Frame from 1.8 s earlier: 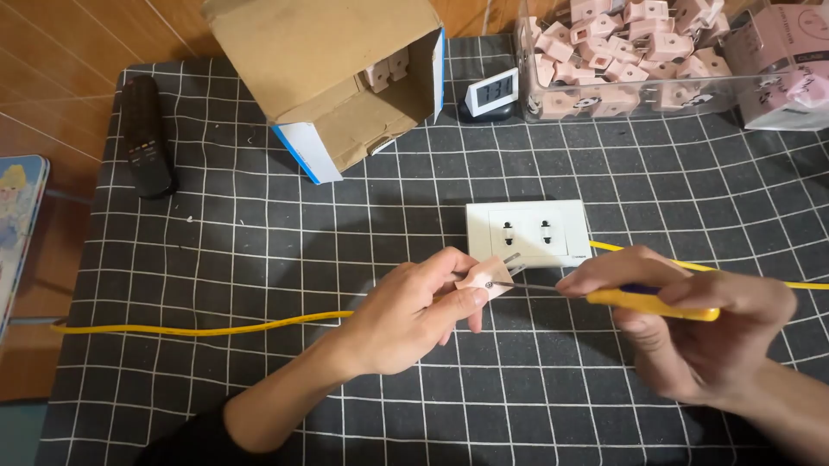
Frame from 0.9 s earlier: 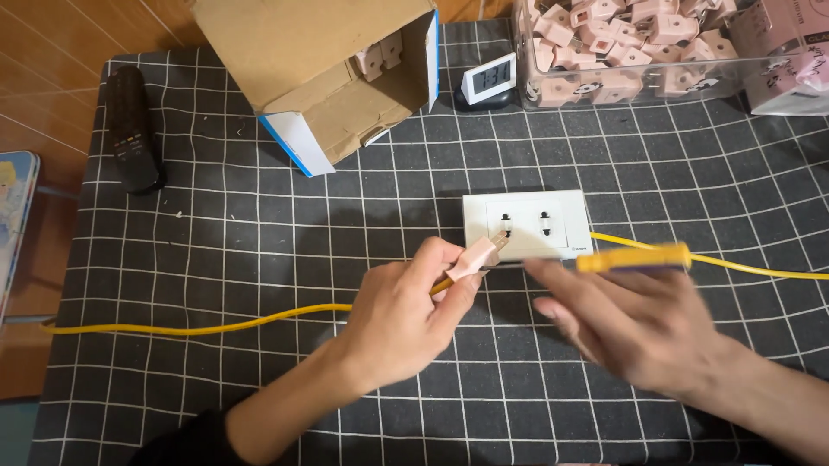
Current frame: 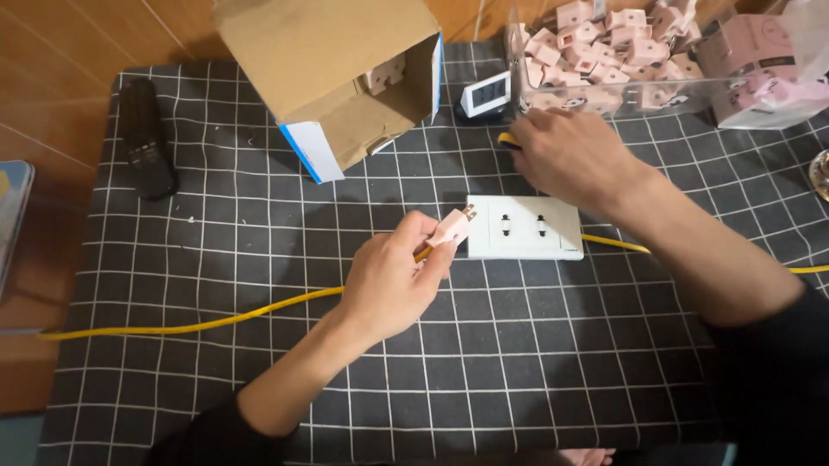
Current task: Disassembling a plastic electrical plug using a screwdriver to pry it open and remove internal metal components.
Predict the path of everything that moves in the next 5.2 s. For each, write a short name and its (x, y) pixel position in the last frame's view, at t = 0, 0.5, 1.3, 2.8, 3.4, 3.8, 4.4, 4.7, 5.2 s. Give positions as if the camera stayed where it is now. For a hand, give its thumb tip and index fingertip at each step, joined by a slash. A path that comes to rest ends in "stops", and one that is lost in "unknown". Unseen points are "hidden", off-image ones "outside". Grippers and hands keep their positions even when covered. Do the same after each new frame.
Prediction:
yellow and blue screwdriver: (521, 142) (567, 280) (544, 285) (532, 266) (535, 265) (529, 259) (530, 266) (537, 271) (543, 272)
left hand: (449, 247)/(445, 241) (451, 244)/(447, 239) (455, 246)/(448, 240) (450, 241)/(441, 235) (446, 240)/(436, 232) (443, 236)/(430, 216) (446, 237)/(433, 216) (448, 241)/(440, 216) (450, 243)/(445, 221)
right hand: (520, 152)/(525, 139) (602, 327)/(616, 291) (558, 321)/(584, 296) (542, 275)/(554, 285) (545, 288)/(566, 268) (540, 283)/(553, 258) (544, 299)/(554, 262) (549, 300)/(569, 285) (556, 309)/(576, 279)

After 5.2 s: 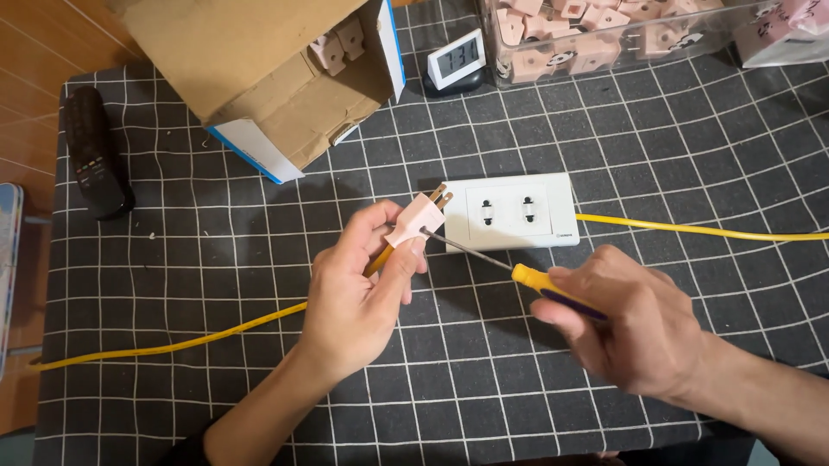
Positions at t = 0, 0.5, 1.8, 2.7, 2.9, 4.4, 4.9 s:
pink plug with yellow cord: (416, 220) (416, 221) (409, 223) (424, 234) (420, 233) (422, 241) (419, 241)
left hand: (416, 246)/(411, 219) (416, 246)/(406, 223) (406, 237)/(394, 220) (418, 249)/(410, 231) (416, 248)/(400, 225) (413, 254)/(396, 239) (414, 258)/(392, 242)
right hand: (542, 313)/(563, 278) (520, 308)/(537, 278) (536, 245)/(553, 328) (532, 272)/(521, 283) (522, 278)/(549, 262) (524, 277)/(493, 266) (525, 293)/(521, 274)

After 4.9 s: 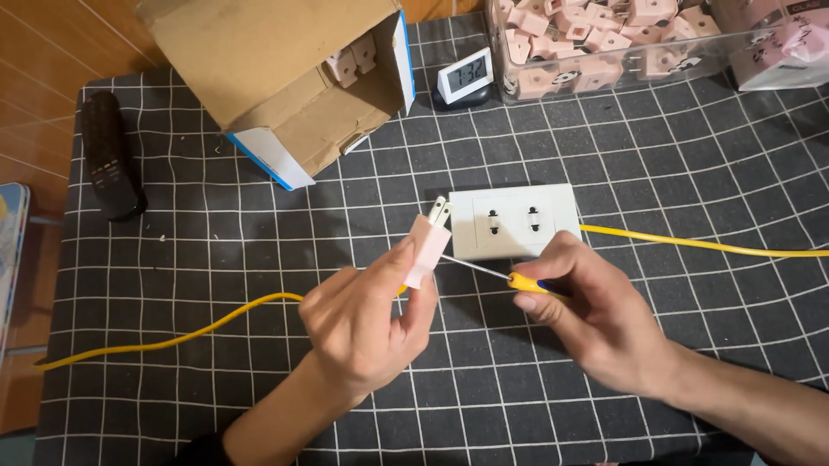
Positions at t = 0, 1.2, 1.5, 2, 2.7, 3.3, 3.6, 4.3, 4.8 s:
pink plug with yellow cord: (427, 249) (431, 252) (432, 254) (433, 255) (433, 255) (429, 249) (426, 247) (430, 249) (435, 208)
yellow and blue screwdriver: (517, 281) (524, 292) (513, 296) (520, 297) (520, 287) (515, 288) (531, 285) (514, 301) (623, 193)
left hand: (422, 265)/(402, 249) (423, 270)/(408, 251) (421, 272)/(408, 250) (425, 270)/(410, 255) (428, 268)/(411, 254) (424, 264)/(408, 249) (430, 263)/(409, 244) (429, 261)/(413, 246) (417, 230)/(420, 205)
right hand: (527, 302)/(524, 283) (527, 311)/(527, 298) (529, 302)/(515, 313) (510, 318)/(530, 306) (510, 307)/(524, 287) (530, 290)/(509, 283) (524, 303)/(532, 281) (524, 296)/(504, 317) (611, 193)/(624, 195)

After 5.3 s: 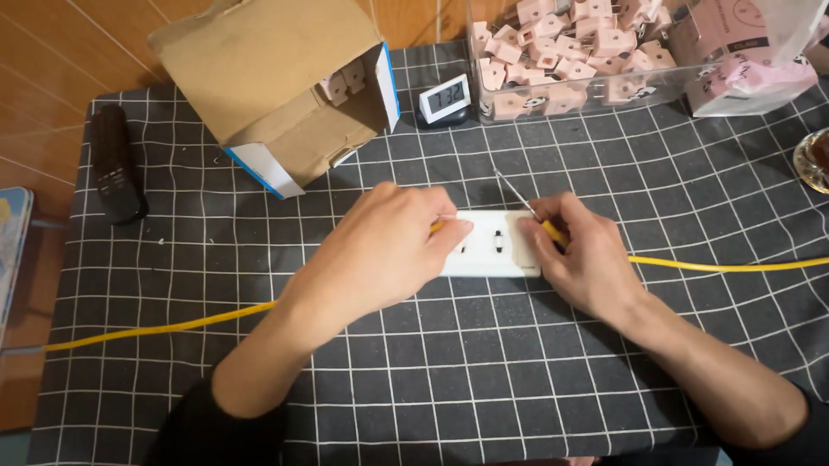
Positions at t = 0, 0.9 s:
pink plug with yellow cord: (452, 228) (455, 257)
yellow and blue screwdriver: (545, 225) (544, 245)
white socket box with yellow cord: (483, 243) (476, 266)
left hand: (459, 222)/(439, 245) (450, 270)/(458, 252)
right hand: (529, 226)/(543, 224) (515, 246)/(528, 247)

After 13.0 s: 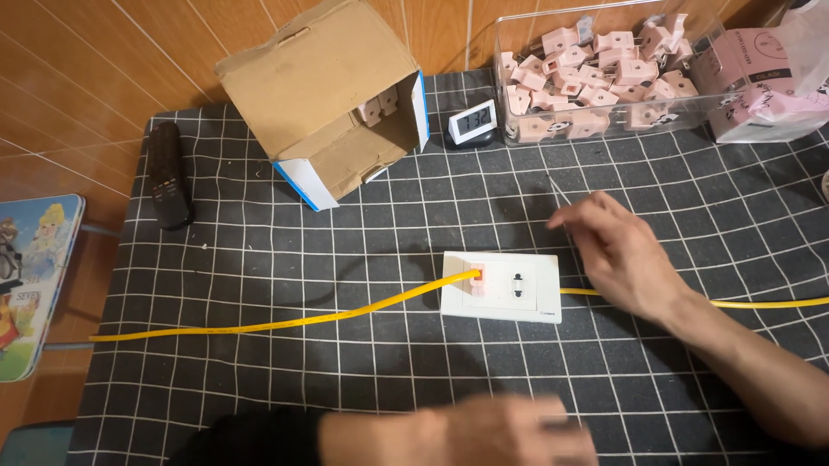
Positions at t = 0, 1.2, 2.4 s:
pink plug with yellow cord: (478, 278) (452, 237) (453, 237)
yellow and blue screwdriver: (570, 207) (570, 207) (525, 258)
left hand: (583, 433)/(577, 447) (435, 262)/(452, 219) (453, 256)/(456, 239)
right hand: (576, 231)/(553, 229) (523, 290)/(522, 230) (561, 268)/(530, 243)

